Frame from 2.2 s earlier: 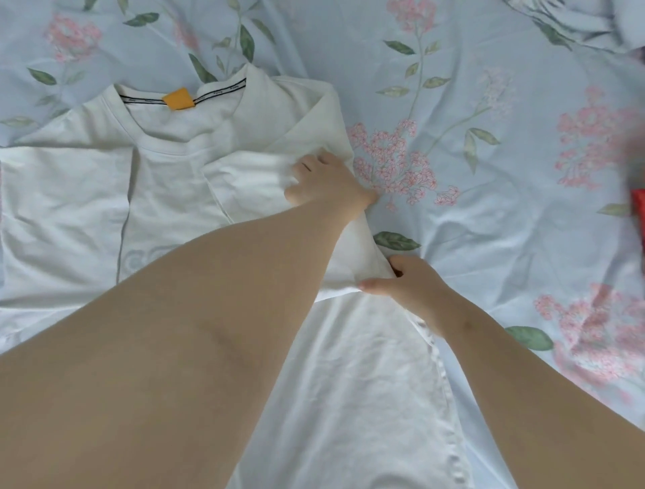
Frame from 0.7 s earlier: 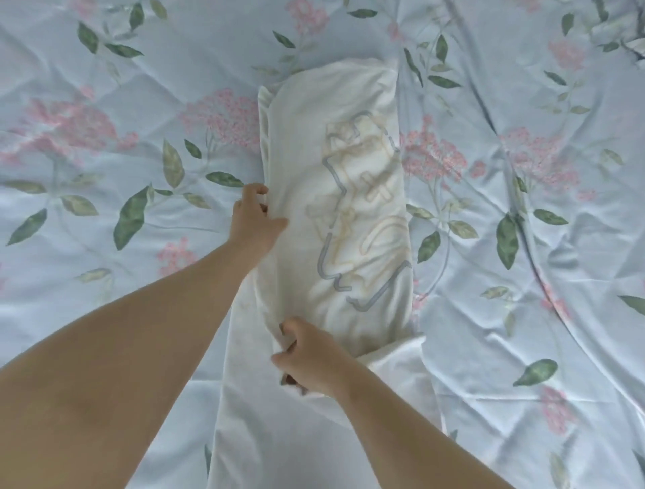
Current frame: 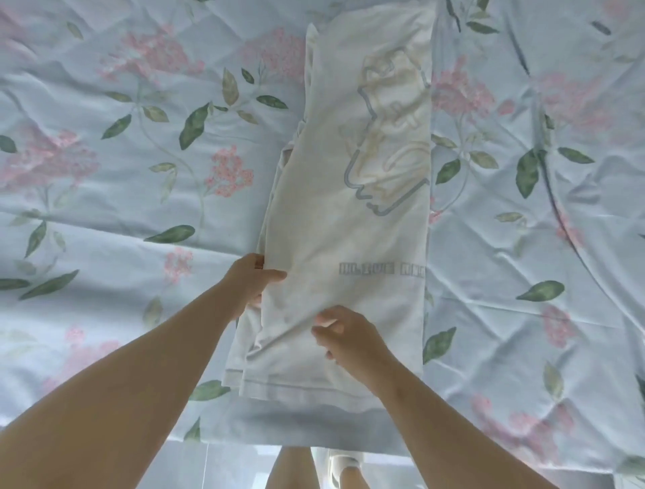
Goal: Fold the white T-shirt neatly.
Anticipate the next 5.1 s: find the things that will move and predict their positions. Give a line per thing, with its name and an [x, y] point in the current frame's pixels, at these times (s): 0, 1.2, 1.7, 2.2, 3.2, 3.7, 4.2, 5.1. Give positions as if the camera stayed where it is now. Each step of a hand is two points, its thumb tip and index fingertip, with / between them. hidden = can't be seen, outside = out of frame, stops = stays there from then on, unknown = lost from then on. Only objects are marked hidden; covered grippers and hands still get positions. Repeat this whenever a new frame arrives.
white T-shirt: [348, 217] [345, 225] [345, 227] [376, 296] [364, 107] [363, 125] [374, 194] [376, 168]
left hand: [286, 274]/[278, 266] [265, 255]/[263, 263] [276, 309]/[266, 308] [260, 369]/[254, 367] [342, 186]/[334, 145] [306, 230]/[329, 205] [345, 229]/[342, 223] [324, 66]/[320, 58]
right hand: [313, 329]/[311, 319] [403, 344]/[405, 348] [407, 349]/[406, 347] [476, 441]/[477, 444] [402, 189]/[423, 158] [412, 210]/[387, 191] [417, 248]/[405, 244] [467, 99]/[473, 96]

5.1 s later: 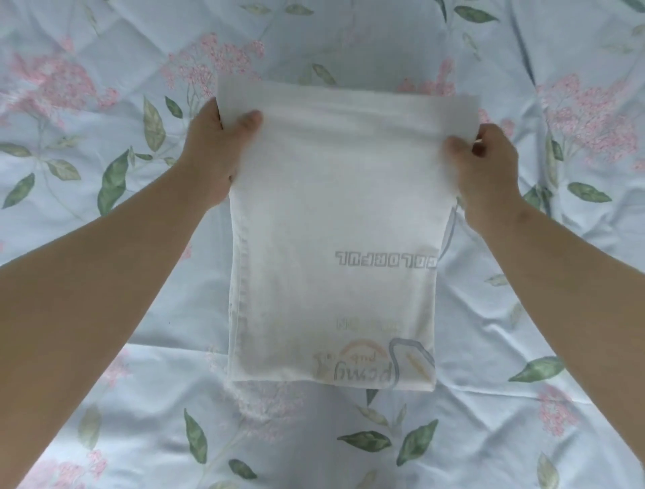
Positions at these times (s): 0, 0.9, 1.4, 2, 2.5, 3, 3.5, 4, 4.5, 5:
white T-shirt: [338, 237] [355, 254] [339, 427] [341, 424] [345, 430] outside hidden hidden outside outside
left hand: [257, 111]/[252, 99] [276, 214]/[277, 201] outside/[259, 455] [270, 433]/[255, 409] [285, 402]/[273, 389] outside unknown
right hand: [450, 141]/[457, 143] [452, 230]/[441, 210] outside/[433, 471] [427, 439]/[425, 433] [406, 414]/[413, 411] outside unknown

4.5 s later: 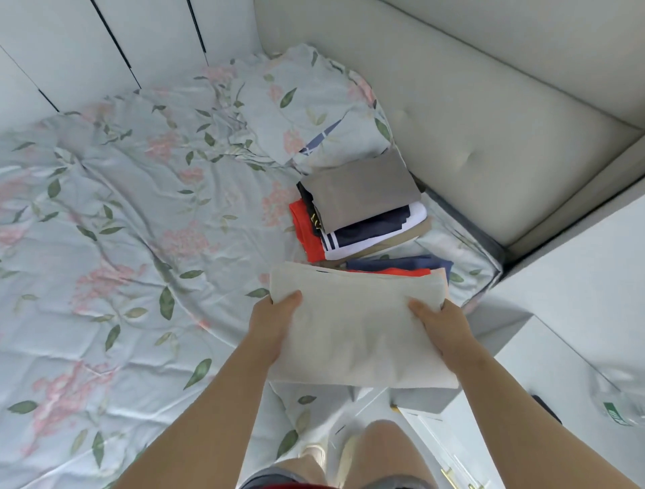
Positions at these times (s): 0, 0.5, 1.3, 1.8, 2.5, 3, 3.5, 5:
white T-shirt: [360, 326] [410, 288] [397, 298] [413, 281] [406, 288] [405, 284] [379, 277] hidden
stack of red, peach and blue clothes: [398, 267] [398, 267] [398, 267] [384, 265] [385, 267] [380, 264] [315, 263] outside
left hand: [300, 292]/[296, 294] [363, 286]/[353, 292] [366, 299]/[347, 299] [382, 283]/[361, 285] [379, 288]/[345, 298] [383, 276]/[359, 290] [350, 285]/[336, 284] unknown
right hand: [412, 298]/[415, 295] [442, 278]/[448, 282] [406, 291]/[411, 295] [429, 286]/[433, 275] [422, 282]/[420, 282] [420, 281]/[419, 281] [397, 273]/[395, 265] outside

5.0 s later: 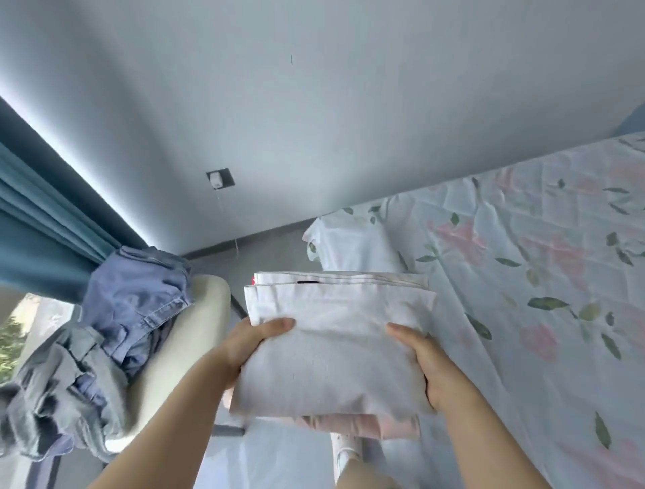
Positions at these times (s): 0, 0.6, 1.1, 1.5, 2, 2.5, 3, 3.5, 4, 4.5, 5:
white T-shirt: [336, 348] [291, 175] [324, 119] [388, 103] [477, 119] [608, 136] [600, 179] [604, 175] [604, 175] [604, 175] hidden
stack of red, peach and blue clothes: [353, 425] [302, 253] [317, 193] [362, 176] [431, 184] [531, 181] [525, 205] [568, 200] stops
left hand: [296, 327]/[296, 323] [263, 154]/[269, 171] [308, 93]/[310, 115] [384, 77]/[383, 98] [491, 95]/[486, 113] [635, 115]/[628, 130] [608, 172]/[629, 166] [588, 147]/[602, 151] [473, 152]/[488, 161] [393, 180]/[402, 195] [330, 263]/[342, 286]
right hand: [385, 329]/[379, 329] [316, 163]/[324, 177] [350, 118]/[351, 128] [407, 102]/[407, 117] [494, 124]/[491, 131] [616, 134]/[601, 159] [589, 178]/[579, 192] [572, 153]/[582, 173] [456, 155]/[476, 171] [370, 181]/[381, 201] [298, 264]/[309, 292]

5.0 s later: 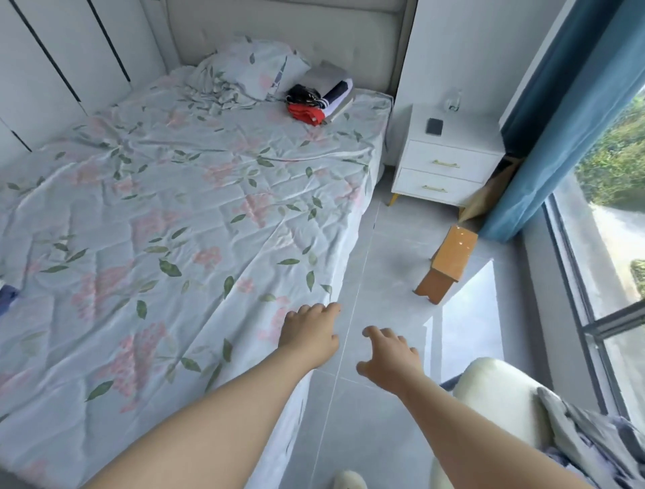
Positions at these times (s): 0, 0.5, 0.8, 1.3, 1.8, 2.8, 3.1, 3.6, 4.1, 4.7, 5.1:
stack of folded clothes with grey top: [321, 93] [321, 93] [321, 93] [321, 93] [321, 93] [322, 99] [321, 103] [322, 102] [322, 101] [326, 101] [340, 104]
left hand: [332, 326]/[335, 303] [346, 198]/[345, 185] [354, 130]/[352, 122] [363, 89]/[358, 86] [344, 73]/[338, 75] [311, 83]/[293, 105] [310, 84]/[296, 109] [309, 81]/[297, 104] [308, 83]/[297, 111] [309, 95]/[302, 108] [323, 89]/[312, 106]
right hand: [359, 358]/[363, 326] [376, 217]/[378, 201] [378, 147]/[380, 138] [388, 89]/[388, 92] [368, 68]/[369, 75] [326, 81]/[334, 90] [325, 89]/[329, 95] [325, 88]/[328, 97] [326, 84]/[326, 93] [331, 78]/[331, 91] [345, 83]/[345, 99]

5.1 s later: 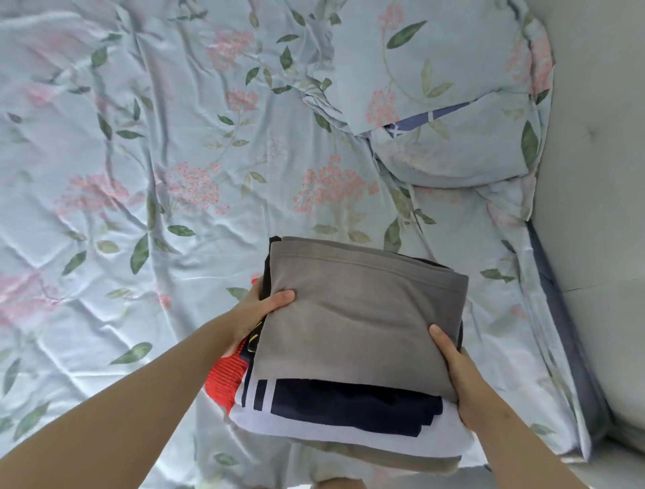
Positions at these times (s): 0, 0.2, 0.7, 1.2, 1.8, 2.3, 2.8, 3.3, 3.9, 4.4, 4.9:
stack of folded clothes with grey top: [358, 338] [311, 371] outside outside outside outside outside outside outside outside outside
left hand: [306, 291]/[286, 273] [226, 338]/[229, 303] outside/[23, 457] outside outside outside outside outside outside outside outside
right hand: [427, 329]/[423, 329] [392, 349]/[394, 343] [262, 441]/[281, 410] outside outside outside outside outside outside outside outside

